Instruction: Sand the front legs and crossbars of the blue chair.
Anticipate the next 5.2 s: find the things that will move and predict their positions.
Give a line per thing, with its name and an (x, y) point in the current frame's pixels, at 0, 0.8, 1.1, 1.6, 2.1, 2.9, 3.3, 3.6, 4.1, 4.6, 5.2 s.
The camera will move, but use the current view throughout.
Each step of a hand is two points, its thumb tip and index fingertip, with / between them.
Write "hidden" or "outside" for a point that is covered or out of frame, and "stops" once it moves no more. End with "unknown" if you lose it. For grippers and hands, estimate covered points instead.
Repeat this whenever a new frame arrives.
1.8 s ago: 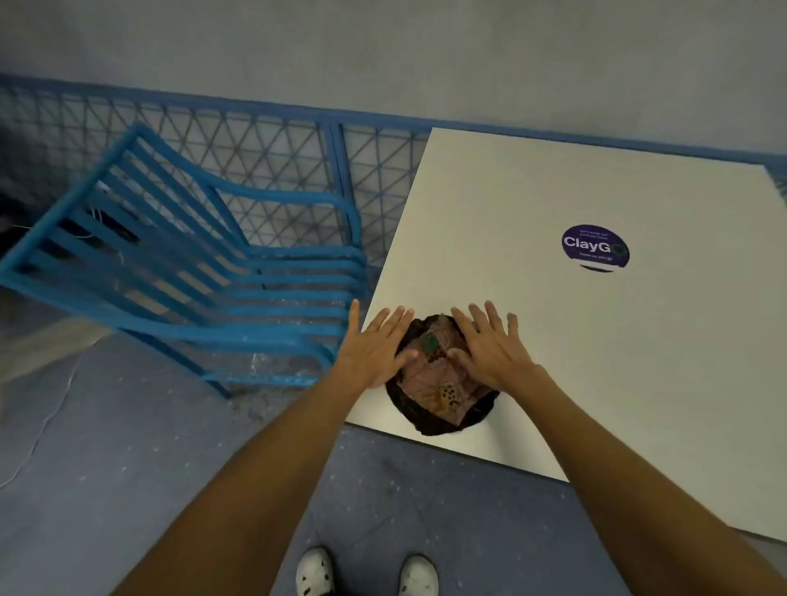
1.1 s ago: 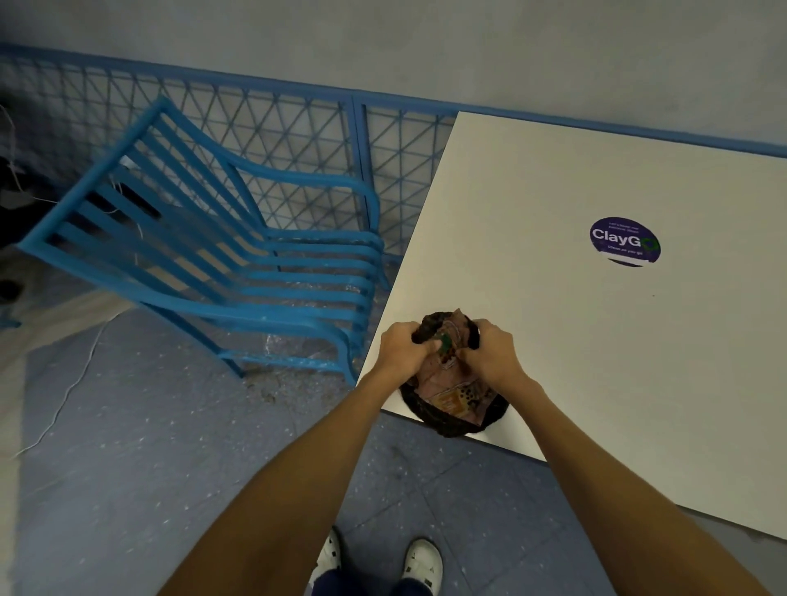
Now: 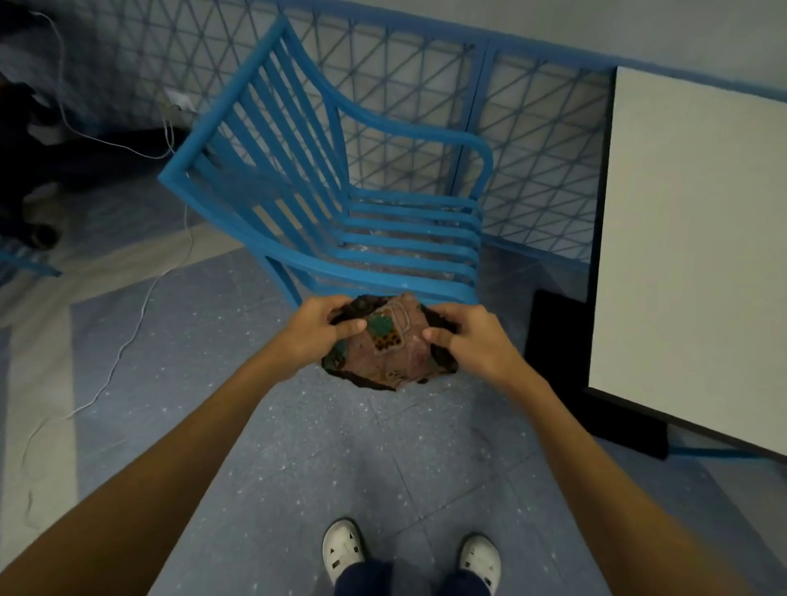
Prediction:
patterned brown and red sanding cloth: (389, 342) (434, 399) (432, 395) (431, 349) (431, 347) (425, 350) (420, 345) (424, 352) (415, 349) (403, 346) (393, 344)
left hand: (368, 319)/(372, 309) (424, 367)/(426, 365) (430, 366)/(430, 364) (400, 337)/(399, 326) (382, 339)/(378, 324) (378, 341)/(378, 321) (378, 341)/(378, 320) (377, 340)/(378, 319) (377, 342)/(377, 319) (377, 344)/(375, 319) (369, 337)/(367, 318)
right hand: (424, 330)/(420, 315) (454, 383)/(432, 381) (444, 375)/(424, 375) (426, 351)/(431, 331) (418, 352)/(431, 330) (420, 348)/(421, 330) (412, 346)/(412, 328) (425, 342)/(418, 330) (407, 338)/(408, 327) (396, 336)/(388, 321) (386, 336)/(380, 323)

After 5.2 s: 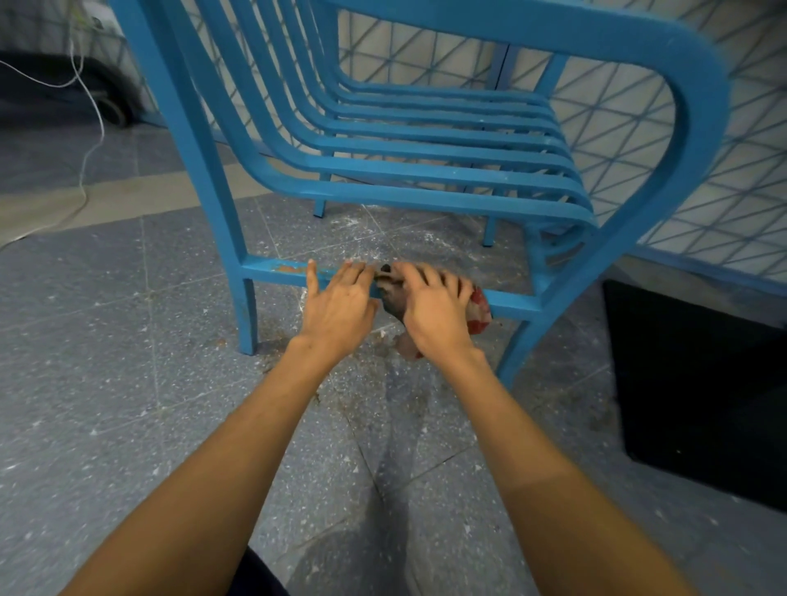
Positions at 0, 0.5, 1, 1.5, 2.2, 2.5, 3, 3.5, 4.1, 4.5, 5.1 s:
patterned brown and red sanding cloth: (428, 307) (467, 315) (484, 319) (426, 311) (394, 303) (439, 307) (379, 299) (330, 297) (325, 296) (335, 292) (308, 278)
left hand: (376, 294)/(372, 256) (363, 299)/(362, 253) (347, 299)/(343, 252) (334, 309)/(340, 254) (311, 305)/(312, 249) (285, 297)/(272, 239) (275, 305)/(259, 244) (260, 289)/(263, 249) (240, 289)/(211, 236) (237, 295)/(212, 234) (237, 289)/(213, 239)
right hand: (412, 291)/(398, 266) (440, 278)/(446, 273) (454, 287)/(458, 277) (396, 297)/(393, 274) (361, 293)/(358, 268) (405, 276)/(419, 273) (348, 292)/(338, 265) (288, 270)/(295, 257) (276, 266)/(289, 252) (303, 291)/(290, 253) (268, 283)/(271, 268)

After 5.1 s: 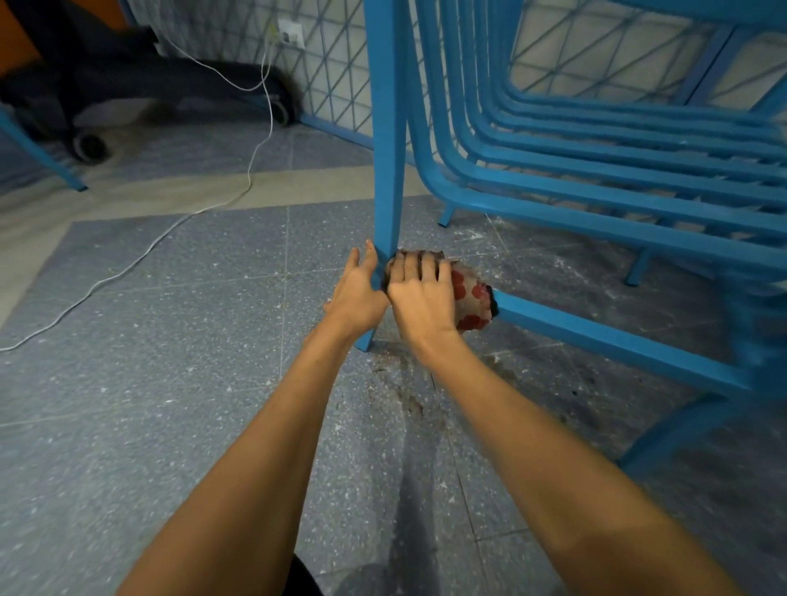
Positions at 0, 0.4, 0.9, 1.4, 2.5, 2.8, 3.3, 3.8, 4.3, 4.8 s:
patterned brown and red sanding cloth: (450, 292) (432, 304) (425, 304) (469, 308) (442, 299) (555, 334) (471, 309) (379, 304) (380, 252) (362, 280)
left hand: (382, 291)/(369, 239) (374, 294)/(371, 241) (360, 293)/(368, 241) (368, 297)/(370, 241) (382, 301)/(376, 249) (402, 300)/(374, 251) (391, 304)/(387, 290) (359, 265)/(391, 274) (395, 276)/(374, 223) (389, 323)/(358, 280)
right hand: (412, 290)/(414, 275) (398, 270)/(404, 259) (398, 272)/(405, 264) (438, 340)/(417, 323) (406, 284)/(414, 253) (524, 328)/(518, 290) (442, 289)/(446, 257) (389, 252)/(387, 263) (421, 275)/(412, 246) (409, 277)/(389, 255)

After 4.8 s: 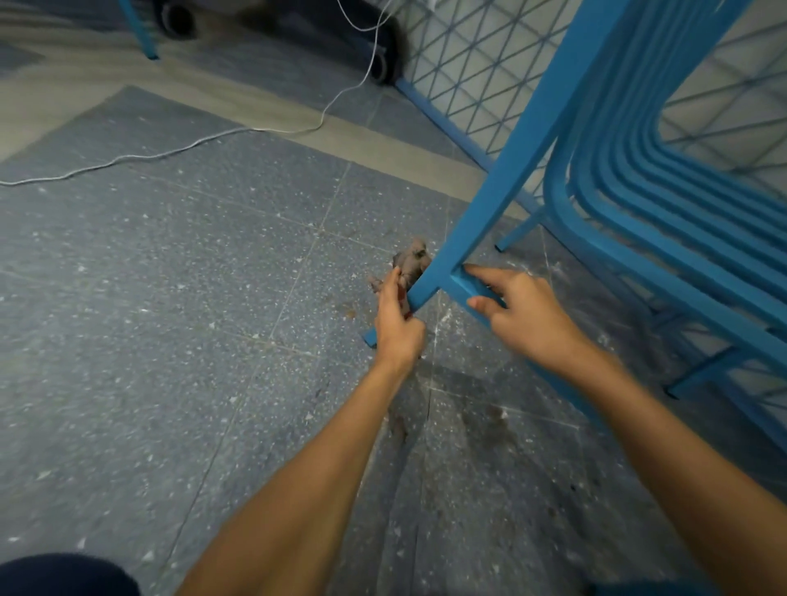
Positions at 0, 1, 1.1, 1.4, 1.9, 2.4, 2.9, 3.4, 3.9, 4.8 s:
patterned brown and red sanding cloth: (406, 273) (428, 238) (416, 252) (377, 322) (411, 265) (401, 299) (383, 320) (391, 316) (400, 376) (366, 356)
left hand: (417, 332)/(401, 270) (446, 296)/(407, 230) (421, 316)/(394, 251) (388, 344)/(380, 320) (421, 337)/(403, 275) (389, 319)/(420, 293) (372, 343)/(391, 314) (406, 365)/(395, 301) (377, 316)/(400, 283) (366, 306)/(424, 289)
right hand: (470, 294)/(456, 260) (471, 295)/(460, 262) (472, 295)/(460, 261) (471, 294)/(459, 260) (472, 294)/(458, 261) (473, 294)/(459, 261) (475, 296)/(460, 264) (405, 337)/(416, 320) (419, 361)/(409, 363) (372, 348)/(375, 336)

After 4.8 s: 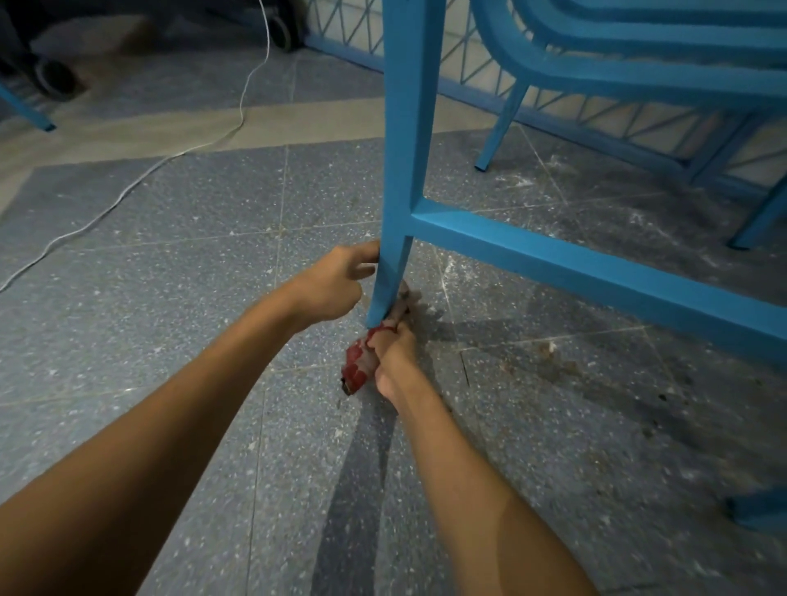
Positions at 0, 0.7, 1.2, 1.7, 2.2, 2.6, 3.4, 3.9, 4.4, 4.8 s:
patterned brown and red sanding cloth: (373, 345) (384, 299) (381, 314) (366, 359) (371, 309) (378, 330) (368, 347) (375, 302) (354, 337) (430, 337)
left hand: (338, 293)/(399, 245) (324, 282)/(382, 238) (322, 284)/(371, 249) (337, 281)/(381, 252) (346, 273)/(385, 246) (313, 284)/(354, 258) (329, 296)/(376, 267) (332, 292)/(374, 270) (347, 302)/(376, 263) (426, 303)/(431, 285)
right hand: (375, 334)/(375, 319) (371, 297)/(417, 247) (379, 304)/(405, 255) (354, 354)/(377, 328) (369, 299)/(412, 243) (363, 337)/(388, 311) (362, 327)/(367, 323) (383, 291)/(437, 240) (356, 322)/(352, 308) (426, 335)/(412, 298)

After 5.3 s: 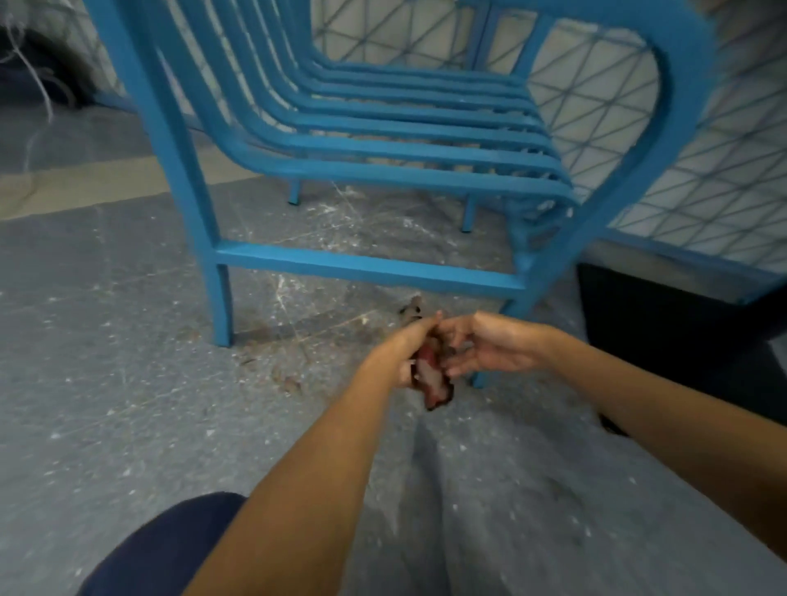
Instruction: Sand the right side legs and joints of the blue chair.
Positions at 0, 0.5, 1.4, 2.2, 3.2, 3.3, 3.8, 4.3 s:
patterned brown and red sanding cloth: (429, 364) (498, 342) (490, 345) (497, 347) (500, 328) (496, 332) (480, 360) (491, 325)
left hand: (445, 320)/(454, 343) (499, 321)/(504, 302) (491, 336)/(504, 304) (502, 346)/(509, 309) (473, 323)/(481, 315) (471, 321)/(477, 312) (469, 316)/(474, 307) (467, 303)/(472, 298)
right hand: (454, 348)/(428, 342) (519, 309)/(514, 288) (517, 306)/(512, 287) (510, 347)/(501, 335) (489, 335)/(523, 301) (489, 343)/(511, 313) (471, 368)/(493, 334) (478, 337)/(505, 308)

